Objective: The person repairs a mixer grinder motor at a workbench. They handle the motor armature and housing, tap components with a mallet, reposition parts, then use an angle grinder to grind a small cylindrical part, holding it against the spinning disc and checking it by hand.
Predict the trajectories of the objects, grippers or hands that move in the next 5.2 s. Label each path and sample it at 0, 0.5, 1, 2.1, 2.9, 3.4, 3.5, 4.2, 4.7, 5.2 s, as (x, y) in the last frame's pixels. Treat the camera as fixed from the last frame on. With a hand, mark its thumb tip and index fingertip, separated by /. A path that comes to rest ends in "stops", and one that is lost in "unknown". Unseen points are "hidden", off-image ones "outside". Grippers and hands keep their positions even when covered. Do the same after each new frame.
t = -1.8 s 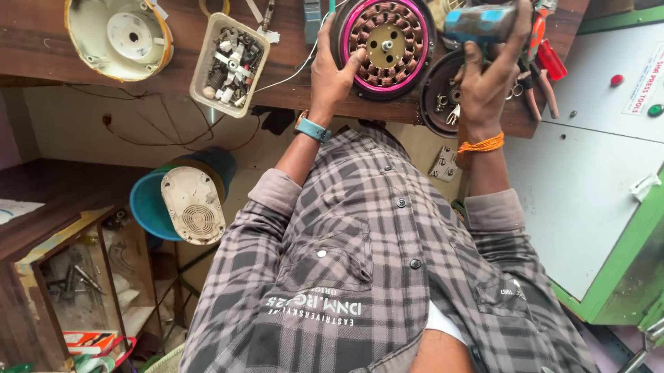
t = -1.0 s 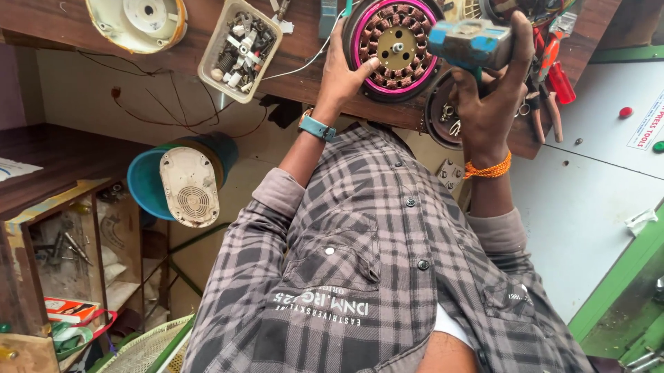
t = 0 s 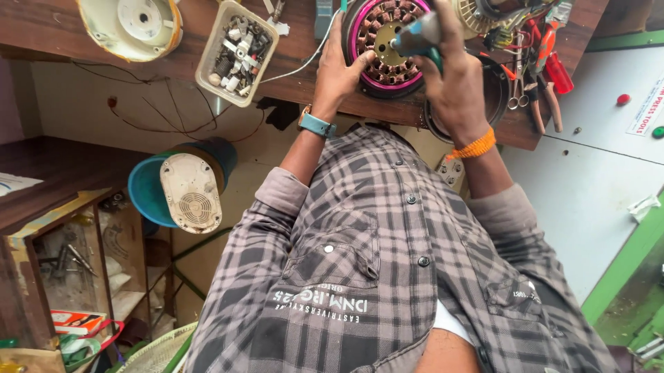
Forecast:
blue-headed hammer with wooden handle: (421, 39) (511, 182) (470, 197) (477, 201) (560, 132) outside outside outside stops
left hand: (375, 53)/(337, 7) (373, 6)/outside (356, 39)/(358, 27) (298, 12)/(291, 12) (279, 100)/(312, 107) (273, 202)/(300, 182) (282, 208)/(308, 188) (347, 74)/(344, 70) (364, 99)/(370, 19) (370, 103)/(370, 19)
right hand: (420, 55)/(449, 3) (518, 168)/(545, 165) (466, 190)/(479, 193) (480, 193)/(482, 190) (568, 110)/(585, 100) outside outside (468, 83)/(468, 63) (407, 102)/(418, 22) (405, 101)/(417, 17)

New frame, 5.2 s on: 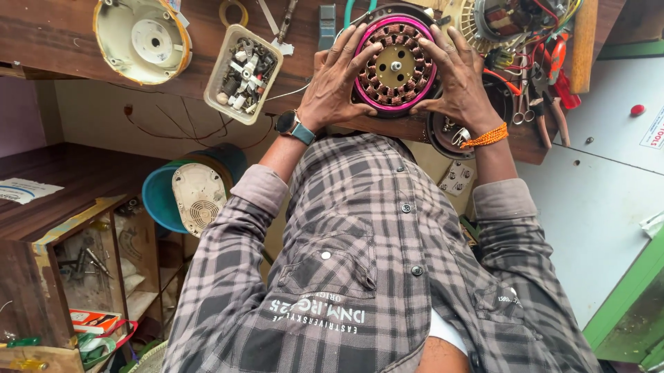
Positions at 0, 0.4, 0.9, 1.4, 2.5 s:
fan motor with copper stator in dark round housing: (395, 64) (391, 63) (361, 67) stops
pink rotor ring: (395, 63) (391, 62) (359, 66) stops
green-handled screwdriver: (489, 139) (489, 139) (489, 139) (489, 139) (429, 109)
left hand: (376, 122)/(376, 45) (368, 118)/(371, 56) (329, 66)/(335, 48) (309, 75)/(327, 66) (371, 98)/(374, 29)
right hand: (410, 121)/(422, 41) (405, 117)/(419, 39) (493, 139)/(492, 130) (509, 121)/(509, 115) (418, 107)/(422, 90)

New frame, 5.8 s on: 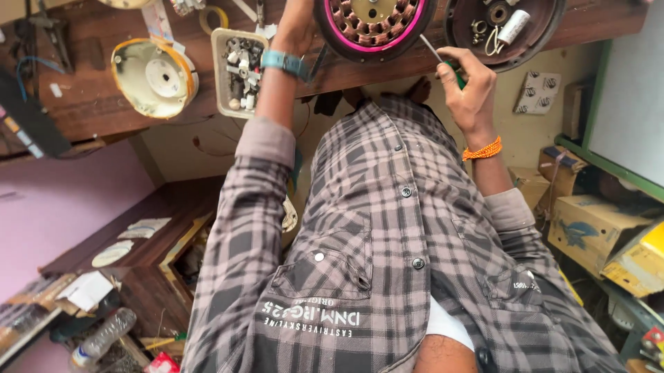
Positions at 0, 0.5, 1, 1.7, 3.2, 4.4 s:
fan motor with copper stator in dark round housing: (373, 12) (373, 12) (379, 11) outside (354, 12) outside
pink rotor ring: (373, 10) (373, 10) (376, 8) outside (353, 6) outside
green-handled screwdriver: (448, 64) (447, 67) (424, 80) (436, 111) (384, 77) (511, 86)
right hand: (439, 64)/(442, 50) (433, 70)/(438, 50) (424, 81)/(421, 62) (440, 114)/(443, 100) (378, 92)/(382, 66) (502, 84)/(511, 72)

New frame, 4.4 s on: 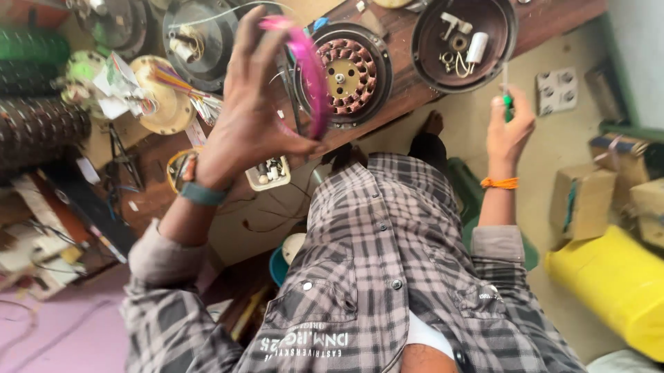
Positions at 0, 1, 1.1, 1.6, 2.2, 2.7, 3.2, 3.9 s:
fan motor with copper stator in dark round housing: (342, 76) (342, 76) (342, 76) (342, 76) (354, 66) (356, 67) (321, 54) (331, 78)
pink rotor ring: (301, 81) (311, 61) (292, 17) outside outside stops
green-handled screwdriver: (507, 98) outside stops
left hand: (313, 149)/(271, 32) (284, 77)/(352, 26) (282, 72)/(295, 20) (267, 150)/(293, 128) (329, 104)/(324, 96) (344, 85)/(333, 86) (393, 94)/(297, 60) (400, 97)/(312, 66)
right hand: (500, 99)/(505, 86) (358, 124)/(339, 101) (356, 55)/(346, 45) outside outside outside/(391, 22) (371, 3)/outside (385, 38)/(369, 36)

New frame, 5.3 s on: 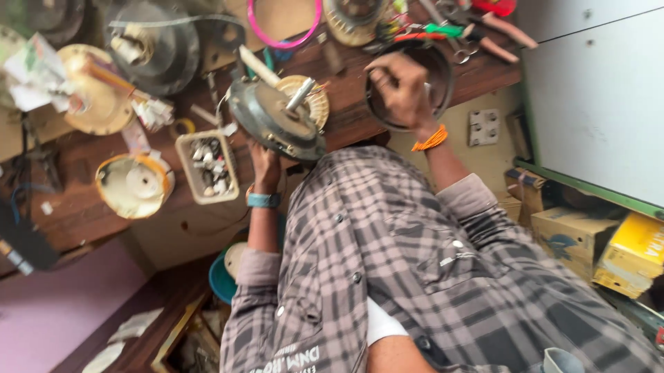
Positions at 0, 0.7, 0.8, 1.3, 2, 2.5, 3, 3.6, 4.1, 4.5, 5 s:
blue-headed hammer with wooden handle: hidden outside outside (500, 21) (369, 66) (352, 83) (372, 63) (415, 47) (427, 32) (407, 63) (371, 83)
fan motor with copper stator in dark round housing: (275, 119) (278, 116) (281, 115) (285, 118) (282, 117) (281, 115) (289, 113) (304, 79) (312, 67) (309, 88) (290, 104)
left hand: (276, 140)/(267, 114) (295, 144)/(235, 98) (296, 143)/(236, 98) (303, 151)/(242, 104) (295, 155)/(240, 98) (295, 155)/(243, 96) (299, 148)/(251, 90) (312, 114)/(267, 57) (319, 100)/(268, 47) (309, 126)/(271, 61) (291, 140)/(260, 72)
right hand: (376, 73)/(374, 69) outside outside (471, 6)/outside (365, 84)/(409, 26) (366, 89)/(400, 24) (374, 79)/(405, 13) (406, 45)/outside (411, 38)/outside (395, 70)/(428, 5) (369, 90)/(393, 27)

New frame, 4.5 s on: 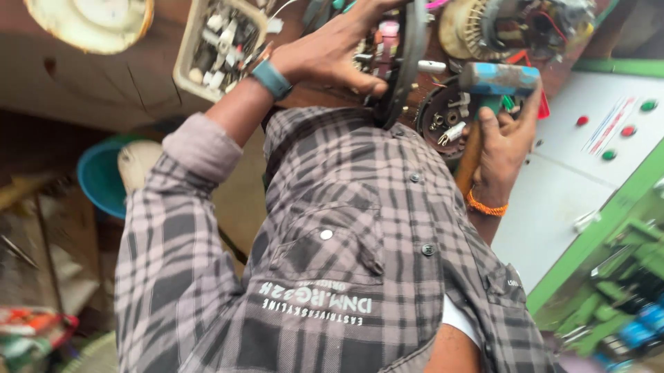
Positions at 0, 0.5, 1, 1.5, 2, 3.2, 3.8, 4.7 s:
blue-headed hammer with wooden handle: (488, 106) (466, 101) (480, 102) (524, 125) (528, 94) stops
fan motor with copper stator in dark round housing: (403, 58) (376, 57) (353, 59) (358, 52) (347, 48) (403, 59) (389, 52) (384, 56)
left hand: (380, 94)/(399, 3) (355, 94)/(377, 2) (327, 95)/(342, 2) (331, 85)/outside (322, 77)/outside (359, 91)/outside (356, 28)/(365, 2) (392, 73)/(399, 43)
right hand: (480, 105)/(537, 77) (448, 104)/(499, 68) (461, 99)/(507, 76) (537, 103)/(547, 97) (529, 73)/(546, 61) (424, 71)/(431, 60) (393, 64)/(401, 53) (434, 76)/(428, 71)

